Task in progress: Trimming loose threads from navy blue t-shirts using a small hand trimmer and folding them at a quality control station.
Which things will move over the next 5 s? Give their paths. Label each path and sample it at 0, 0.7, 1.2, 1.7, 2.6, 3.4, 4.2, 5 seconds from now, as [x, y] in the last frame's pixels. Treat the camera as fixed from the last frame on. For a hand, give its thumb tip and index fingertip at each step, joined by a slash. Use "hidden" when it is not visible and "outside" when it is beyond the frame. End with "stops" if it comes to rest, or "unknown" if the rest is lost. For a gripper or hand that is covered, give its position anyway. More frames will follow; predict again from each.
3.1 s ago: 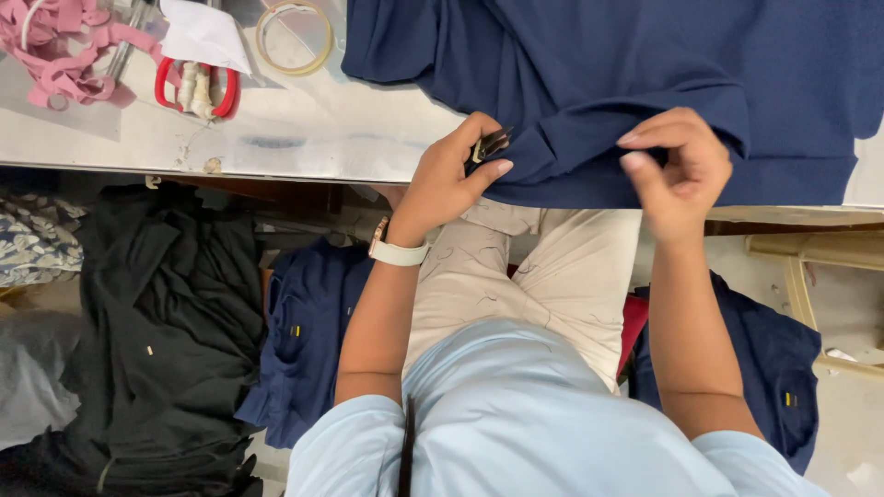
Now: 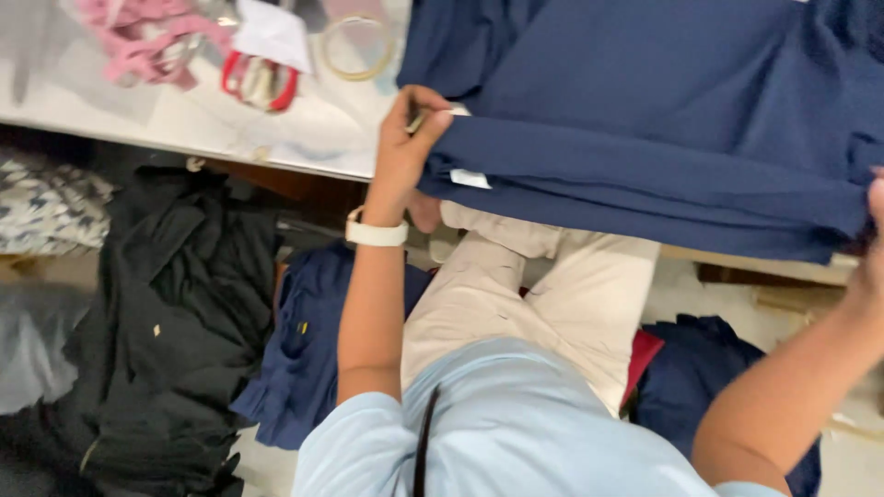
navy blue t-shirt: [649, 110] [674, 115] [667, 116] [666, 112] [664, 100] [657, 108] [655, 118] [652, 157]
small black thread trimmer: [416, 121] [432, 100] [430, 102] [428, 97] [384, 94] [381, 95] [378, 104] [459, 233]
left hand: [453, 114]/[447, 111] [466, 102]/[456, 100] [462, 103]/[454, 101] [462, 95]/[450, 96] [414, 82]/[408, 92] [411, 86]/[406, 92] [403, 95]/[403, 104] [434, 219]/[467, 198]

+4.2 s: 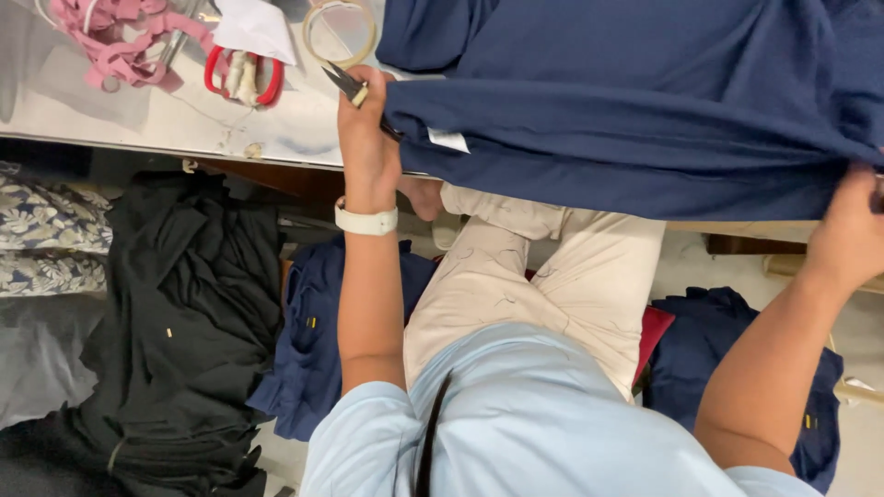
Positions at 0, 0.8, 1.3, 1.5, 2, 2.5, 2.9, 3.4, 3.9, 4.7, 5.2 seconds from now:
navy blue t-shirt: [635, 83] [638, 124] [641, 108] [644, 112] [640, 94] [617, 99] [610, 98] [603, 94] [603, 95] [655, 130] [642, 194]
small black thread trimmer: [349, 87] [442, 213] [361, 182] [371, 187] [478, 193] [655, 204] [636, 196] [626, 194] [647, 209] [422, 195] [291, 187]
left hand: [374, 75]/[375, 85] [417, 201]/[447, 177] [376, 158]/[373, 155] [386, 163]/[383, 157] [517, 198]/[508, 169] [689, 210]/[700, 200] [673, 207]/[679, 198] [648, 210]/[629, 181] [650, 222]/[638, 195] [416, 210]/[413, 199] [351, 153]/[348, 142]
right hand: [862, 166]/[856, 178] [832, 214]/[825, 231] outside [872, 230]/[876, 245] [742, 219]/[740, 238] [686, 212]/[690, 231] [681, 211]/[681, 230] [674, 214]/[674, 229] [666, 216]/[668, 233] [872, 229]/outside outside

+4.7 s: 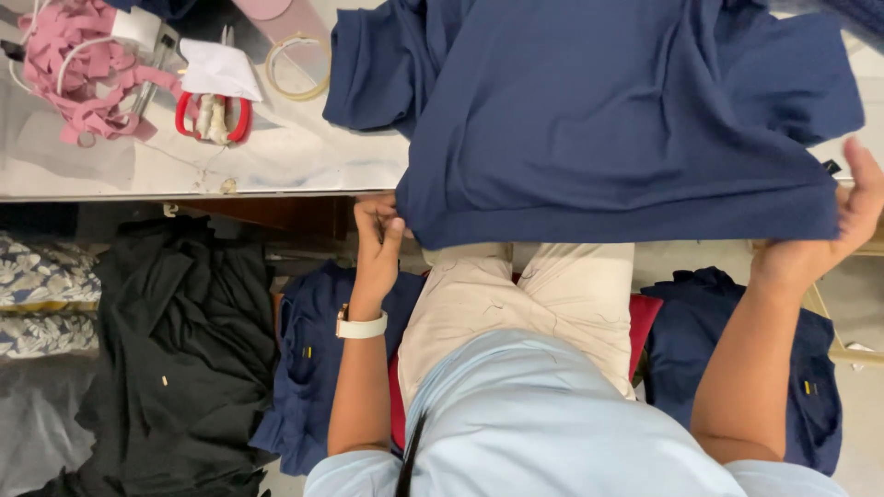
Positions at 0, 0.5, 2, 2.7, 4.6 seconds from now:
navy blue t-shirt: [608, 117] [604, 177] [581, 117] [562, 117] [563, 80]
small black thread trimmer: [394, 203] [267, 210] hidden hidden hidden
left hand: [394, 221]/[391, 212] [323, 171]/[318, 162] [320, 76]/[334, 71] [419, 57]/[402, 51] outside
right hand: [824, 185]/[851, 149] outside [805, 72]/[810, 85] [792, 66]/[789, 90] unknown

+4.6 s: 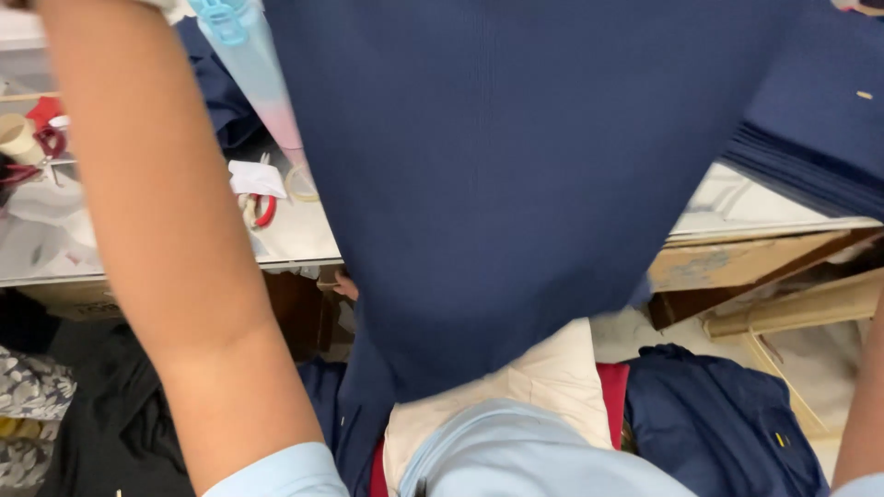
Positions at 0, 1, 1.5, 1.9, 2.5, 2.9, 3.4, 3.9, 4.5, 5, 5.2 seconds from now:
navy blue t-shirt: [511, 179] [523, 181] [526, 194] [528, 203] [525, 203] [526, 211] [521, 180] stops
small black thread trimmer: hidden [349, 262] [396, 241] [391, 122] [413, 137] [465, 116] [461, 98] [465, 104] [451, 90] stops
left hand: [35, 342]/[36, 318] [369, 259]/[382, 250] [388, 237]/[400, 220] [392, 129]/[384, 121] [411, 138]/[408, 134] [469, 121]/[462, 116] [460, 92]/[463, 98] [446, 102]/[448, 98] [463, 86]/[452, 97] stops

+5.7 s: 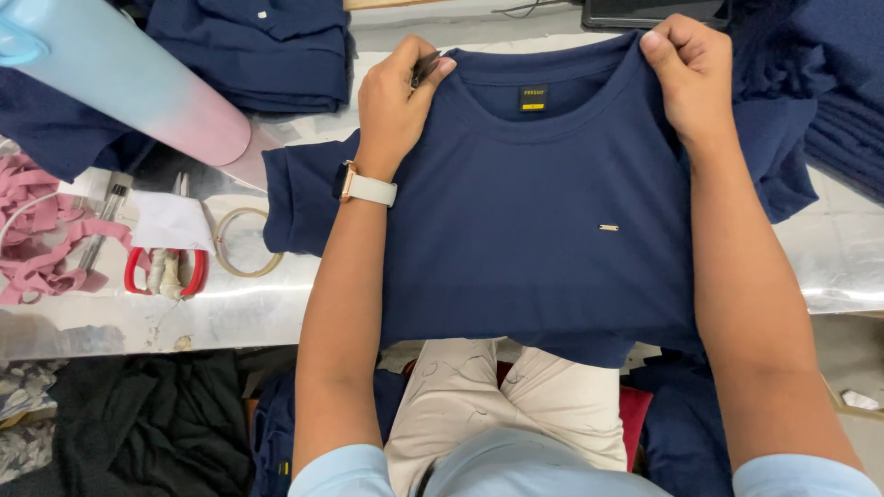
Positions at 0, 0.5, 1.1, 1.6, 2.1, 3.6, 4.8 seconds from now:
small black thread trimmer: [425, 68] [419, 65] [414, 58] [404, 49] [404, 52] [438, 54] [436, 81]
left hand: [448, 59]/[429, 76] [451, 61]/[433, 78] [441, 51]/[425, 76] [436, 41]/[443, 60] [442, 45]/[439, 65] [432, 59]/[431, 67] [450, 77]/[423, 87]
right hand: [643, 31]/[652, 60] [655, 26]/[669, 74] [665, 23]/[668, 69] [670, 18]/[681, 64] [666, 26]/[681, 67] [645, 17]/[661, 57] [570, 81]/[603, 65]

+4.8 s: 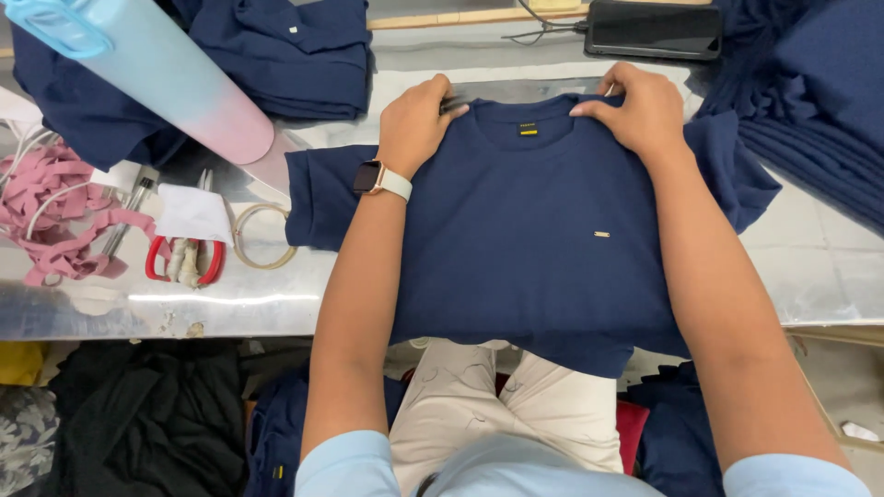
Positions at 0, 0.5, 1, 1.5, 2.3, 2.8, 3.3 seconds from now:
navy blue t-shirt: [532, 237] [527, 239] [548, 240] [540, 266] [575, 315] outside outside
small black thread trimmer: [453, 102] [359, 101] [343, 135] stops
left hand: [465, 100]/[440, 108] [363, 116]/[342, 98] [461, 135]/[467, 121] [438, 236]/[440, 206] [413, 318]/[398, 323] [652, 274]/[675, 199] outside
right hand: [574, 108]/[605, 95] [614, 105]/[620, 107] [712, 163]/[717, 146] [786, 315]/[785, 317] [803, 364]/[833, 361] outside outside

